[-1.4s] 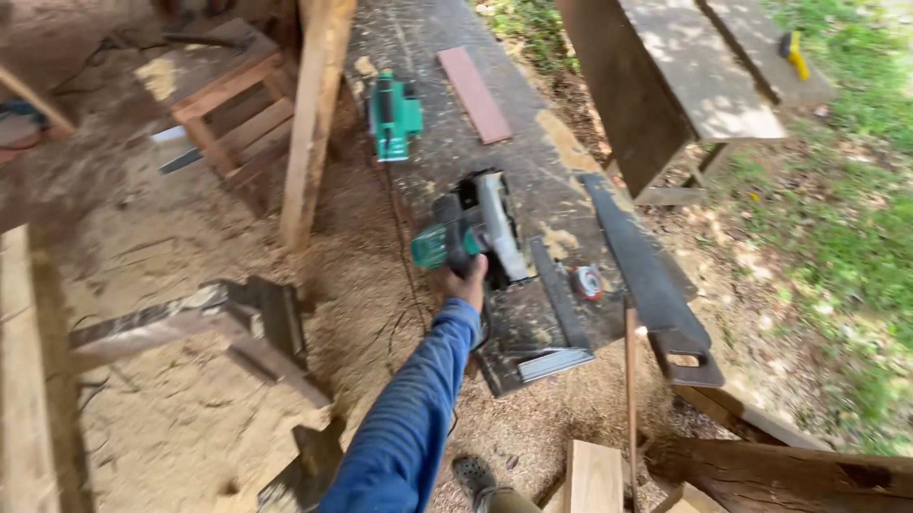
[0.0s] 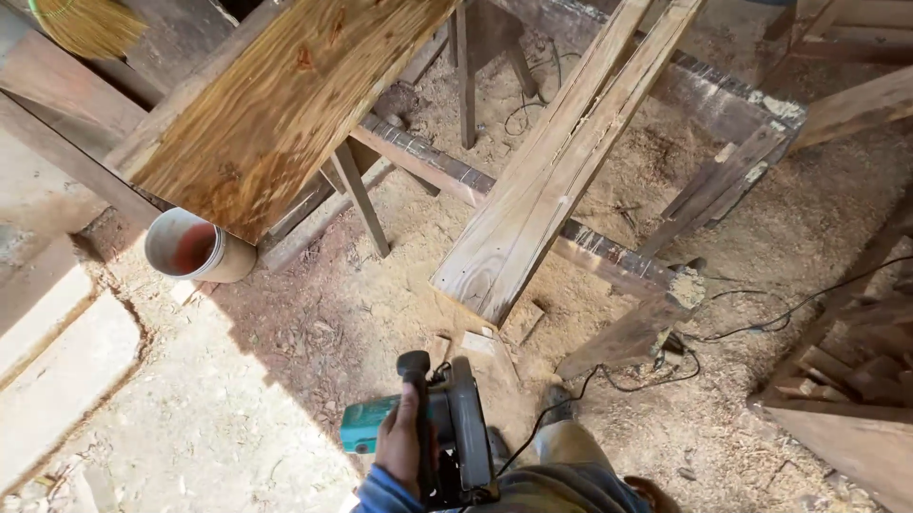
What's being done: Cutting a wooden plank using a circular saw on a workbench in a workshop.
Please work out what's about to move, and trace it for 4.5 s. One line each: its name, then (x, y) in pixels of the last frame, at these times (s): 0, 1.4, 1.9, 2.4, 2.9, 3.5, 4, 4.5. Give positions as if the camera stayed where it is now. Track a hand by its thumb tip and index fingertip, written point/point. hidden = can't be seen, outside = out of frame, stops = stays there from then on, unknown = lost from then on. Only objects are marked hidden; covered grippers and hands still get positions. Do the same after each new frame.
teal and grey circular saw: (432, 427) (425, 346) (431, 346) (431, 347) (434, 341) (432, 347) (435, 345) (436, 338)
left hand: (405, 389)/(428, 405) (376, 334)/(401, 357) (378, 335)/(404, 358) (375, 349)/(405, 365) (375, 343)/(406, 357) (373, 347)/(404, 365) (380, 348)/(409, 364) (374, 339)/(407, 353)

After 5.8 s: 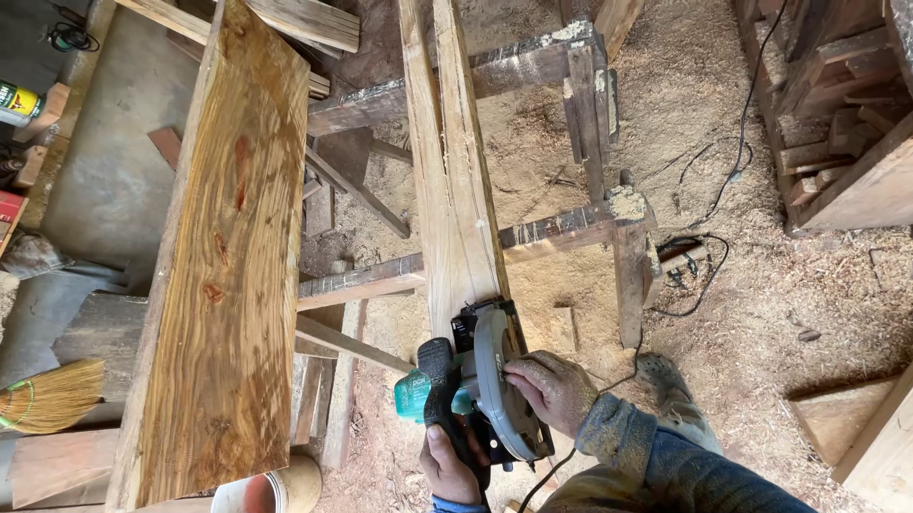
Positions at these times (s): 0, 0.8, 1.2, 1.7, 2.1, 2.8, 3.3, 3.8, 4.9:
teal and grey circular saw: (471, 385) (470, 367) (470, 360) (470, 351) (471, 346) (467, 335) (466, 324) (466, 303) (478, 300)
left hand: (427, 430)/(461, 421) (426, 414)/(461, 405) (427, 407)/(460, 398) (428, 395)/(461, 389) (431, 385)/(464, 378) (427, 371)/(458, 367) (425, 362)/(456, 359) (407, 342)/(445, 339) (408, 329)/(447, 331)
right hand: (514, 379)/(510, 369) (522, 446)/(542, 356) (520, 436)/(540, 352) (515, 422)/(539, 344) (517, 406)/(539, 340) (512, 399)/(535, 328) (507, 391)/(535, 322) (503, 377)/(534, 314) (508, 370)/(540, 306)

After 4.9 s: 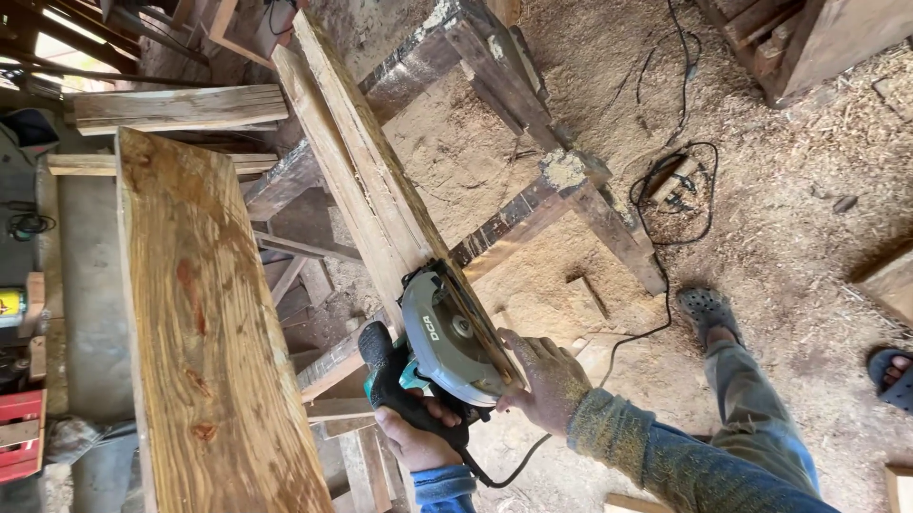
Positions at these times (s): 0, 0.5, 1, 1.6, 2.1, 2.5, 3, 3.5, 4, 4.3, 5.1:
teal and grey circular saw: (435, 349) (432, 348) (434, 344) (427, 332) (429, 327) (425, 326) (419, 326) stops
left hand: (371, 415)/(417, 394) (365, 416)/(413, 396) (368, 408)/(414, 390) (361, 391)/(405, 376) (357, 388)/(403, 373) (356, 389)/(401, 372) (350, 387)/(397, 370) (350, 384)/(395, 368) (347, 384)/(394, 364) stops
right hand: (491, 412)/(499, 329) (487, 406)/(499, 328) (491, 403)/(500, 326) (479, 390)/(495, 312) (480, 389)/(495, 307) (477, 385)/(493, 305) (471, 385)/(487, 301) (475, 382)/(485, 302) (474, 380)/(482, 301) (472, 382)/(481, 298) (465, 387)/(481, 298)

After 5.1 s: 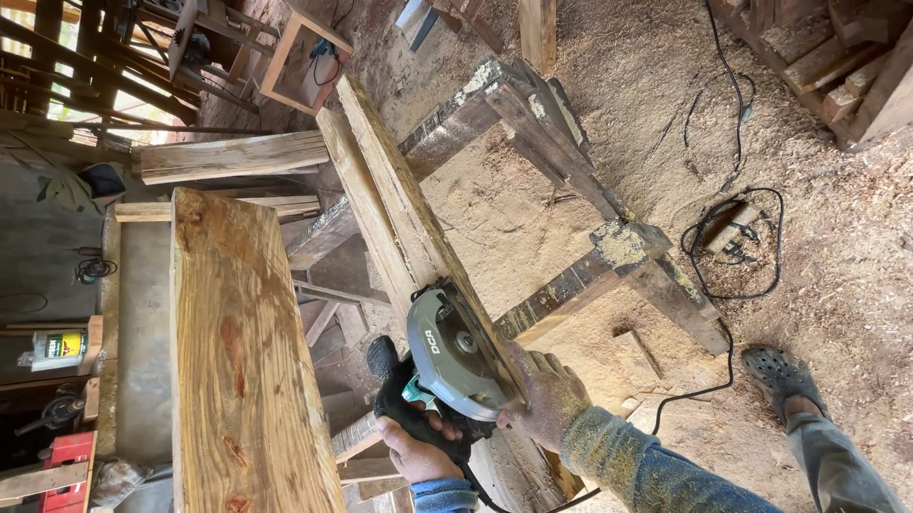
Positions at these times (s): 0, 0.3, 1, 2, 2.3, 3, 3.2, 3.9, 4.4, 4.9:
teal and grey circular saw: (441, 362) (443, 359) (443, 355) (425, 341) (432, 342) (428, 331) (433, 335) (425, 372) (455, 381) (518, 491)
left hand: (373, 424)/(417, 407) (375, 420)/(418, 403) (379, 408)/(418, 393) (356, 391)/(395, 379) (366, 393)/(406, 384) (375, 371)/(400, 362) (390, 368)/(410, 363) (411, 380)/(427, 374) (441, 391)/(464, 383) outside
right hand: (491, 429)/(508, 339) (494, 425)/(505, 337) (515, 438)/(549, 356) (525, 473)/(532, 451) (531, 466)/(543, 450) (530, 454)/(538, 429) (542, 457)/(551, 440) (572, 473)/(578, 465) (619, 463)/(618, 447) (828, 452)/(845, 453)

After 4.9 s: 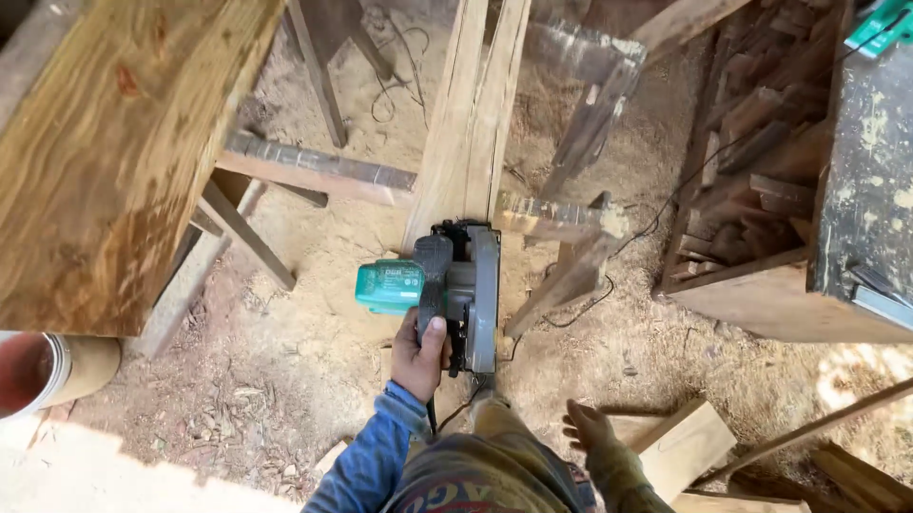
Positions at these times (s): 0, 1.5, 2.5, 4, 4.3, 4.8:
teal and grey circular saw: (442, 292) (394, 387) (398, 372) (403, 341) (405, 331) (410, 314)
left hand: (437, 321)/(439, 322) (351, 402)/(378, 409) (356, 393)/(380, 404) (349, 375)/(380, 378) (352, 363)/(383, 365) (360, 339)/(388, 342)
right hand: (572, 402)/(567, 410) (450, 468)/(457, 470) (452, 454)/(454, 456) (459, 322)/(475, 294) (461, 326)/(472, 296) (460, 331)/(470, 297)

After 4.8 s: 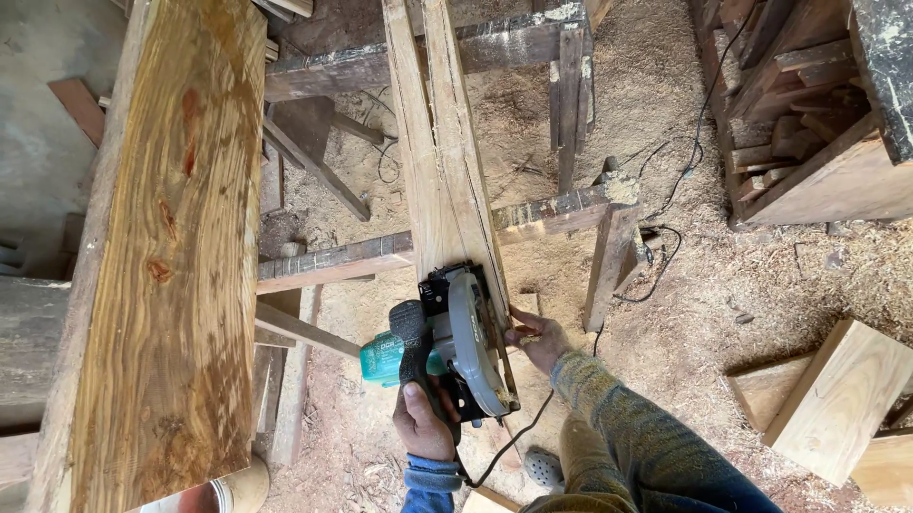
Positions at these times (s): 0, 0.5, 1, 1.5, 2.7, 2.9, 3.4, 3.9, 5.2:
teal and grey circular saw: (444, 346) (438, 326) (432, 309) (432, 297) (423, 269) (422, 266) (421, 251) (417, 244) (411, 220)
left hand: (404, 385)/(435, 379) (401, 358)/(430, 362) (400, 336)/(428, 341) (400, 315)/(426, 327) (396, 280)/(420, 295) (395, 275)/(420, 290) (394, 257)/(418, 273) (390, 248)/(414, 266) (388, 220)/(408, 238)
right hand: (509, 343)/(508, 308) (508, 339)/(515, 312) (517, 343)/(516, 318) (517, 348)/(523, 322) (514, 356)/(521, 326) (512, 358)/(521, 327) (511, 359)/(521, 326) (513, 363)/(521, 330) (520, 367)/(528, 333)

